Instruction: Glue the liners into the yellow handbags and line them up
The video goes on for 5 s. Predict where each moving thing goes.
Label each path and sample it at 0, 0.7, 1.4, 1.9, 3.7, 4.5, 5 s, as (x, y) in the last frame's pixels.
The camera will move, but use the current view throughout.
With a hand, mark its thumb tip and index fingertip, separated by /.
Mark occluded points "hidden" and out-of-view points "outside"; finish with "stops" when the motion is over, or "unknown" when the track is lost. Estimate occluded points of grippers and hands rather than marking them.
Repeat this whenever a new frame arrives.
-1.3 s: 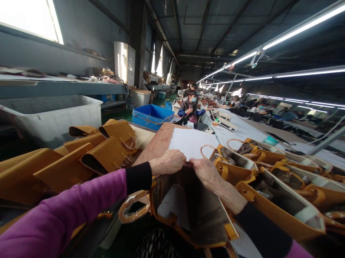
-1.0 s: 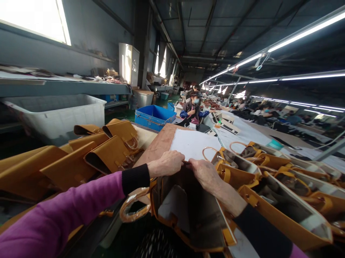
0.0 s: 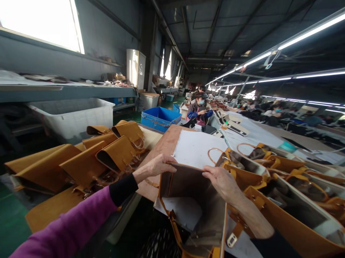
yellow handbag with brown liner: (193, 208) (189, 209) (188, 208) (187, 209) (147, 120) (156, 125) (156, 125)
yellow handbag with brown liner: (291, 219) (291, 219) (291, 219) (291, 219) (291, 219) (291, 219) (300, 231)
left hand: (175, 171)/(177, 170) (178, 166)/(178, 171) (192, 168)/(189, 173) (180, 165)/(178, 169) (139, 125)/(137, 127) (221, 182)/(217, 171) (240, 202)/(232, 208)
right hand: (205, 172)/(205, 178) (202, 172)/(204, 179) (198, 169)/(200, 174) (198, 169)/(200, 175) unknown

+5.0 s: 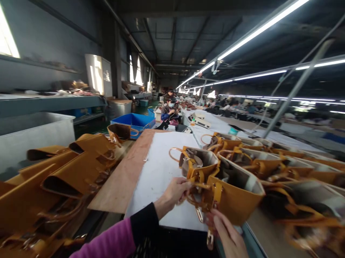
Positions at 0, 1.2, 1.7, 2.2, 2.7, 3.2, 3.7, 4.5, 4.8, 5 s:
yellow handbag with brown liner: (233, 192) (181, 182) (173, 183) (161, 182) (168, 184) (168, 186) stops
left hand: (195, 185)/(191, 192) (174, 214)/(168, 185) (149, 196)/(151, 200) (137, 212)/(141, 209) (162, 177)/(157, 155) (147, 163)/(153, 166) (151, 170)/(161, 164) (175, 175)/(181, 177) (171, 177)/(174, 179) (172, 178)/(174, 181)
right hand: (213, 216)/(206, 212) (198, 208)/(198, 195) (161, 211)/(154, 210) unknown

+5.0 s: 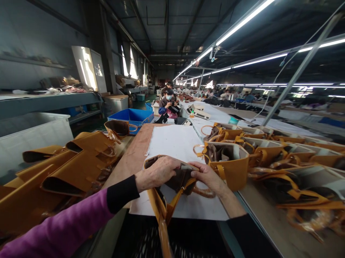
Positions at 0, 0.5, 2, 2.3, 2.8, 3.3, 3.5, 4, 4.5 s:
left hand: (173, 172)/(176, 175) (178, 176)/(190, 175) (178, 171)/(177, 175) (176, 167)/(177, 171) (179, 165)/(179, 167) (177, 163)/(181, 165) (177, 162)/(181, 164) (176, 164)/(179, 165) (164, 169)/(167, 167)
right hand: (190, 175)/(185, 166) (190, 173)/(185, 166) (192, 173)/(187, 170) (190, 174)/(187, 169) (190, 167)/(188, 169) (189, 166)/(185, 164) (189, 166)/(185, 166) (184, 167)/(181, 167) (186, 169)/(185, 174)

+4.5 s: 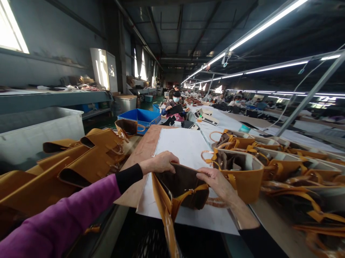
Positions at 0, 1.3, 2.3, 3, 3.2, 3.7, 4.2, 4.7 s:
yellow handbag with brown liner: (179, 188) (178, 190) (176, 193) (180, 193) (183, 192) (176, 194) stops
left hand: (174, 173)/(177, 170) (179, 166)/(179, 170) (172, 158)/(175, 155) (162, 178)/(164, 174) (160, 177)/(165, 174) (162, 180)/(164, 174) (162, 180)/(165, 174) (165, 177)/(166, 174)
right hand: (197, 175)/(195, 179) (188, 172)/(196, 179) (178, 168)/(174, 166) (200, 175)/(196, 176) (207, 177)/(204, 178) (182, 175)/(174, 167) (172, 172)/(167, 170) (178, 169)/(179, 174)

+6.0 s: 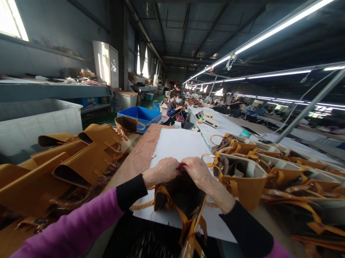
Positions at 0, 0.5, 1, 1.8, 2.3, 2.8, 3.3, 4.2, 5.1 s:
yellow handbag with brown liner: (181, 197) (185, 201) (190, 202) (193, 206) (196, 210) (194, 207) (192, 202) (187, 200) (189, 202)
left hand: (179, 172)/(178, 173) (183, 174)/(190, 171) (188, 177)/(190, 177) (194, 171)/(200, 169) (200, 174)/(200, 178) (197, 171)/(198, 174) (195, 167)/(199, 164) (194, 168)/(194, 170) (187, 176)/(186, 176)
right hand: (184, 168)/(181, 170) (201, 181)/(196, 175) (208, 184)/(199, 180) (206, 183)/(199, 180) (205, 181)/(200, 181) (205, 176)/(205, 182) (201, 171)/(198, 175) (200, 170)/(193, 169) (197, 170)/(192, 170)

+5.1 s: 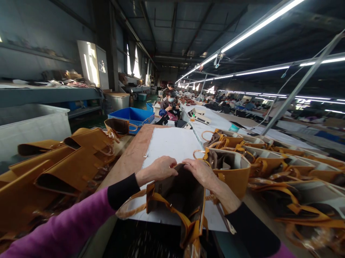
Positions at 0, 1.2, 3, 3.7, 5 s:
yellow handbag with brown liner: (178, 197) (182, 201) (185, 198) (161, 195) (169, 188)
left hand: (175, 173)/(175, 173) (172, 172)/(167, 181) (158, 187)/(155, 172) (153, 164)/(162, 161) (166, 166)/(165, 171)
right hand: (185, 165)/(181, 167) (195, 176)/(199, 183) (200, 182)/(198, 188) unknown

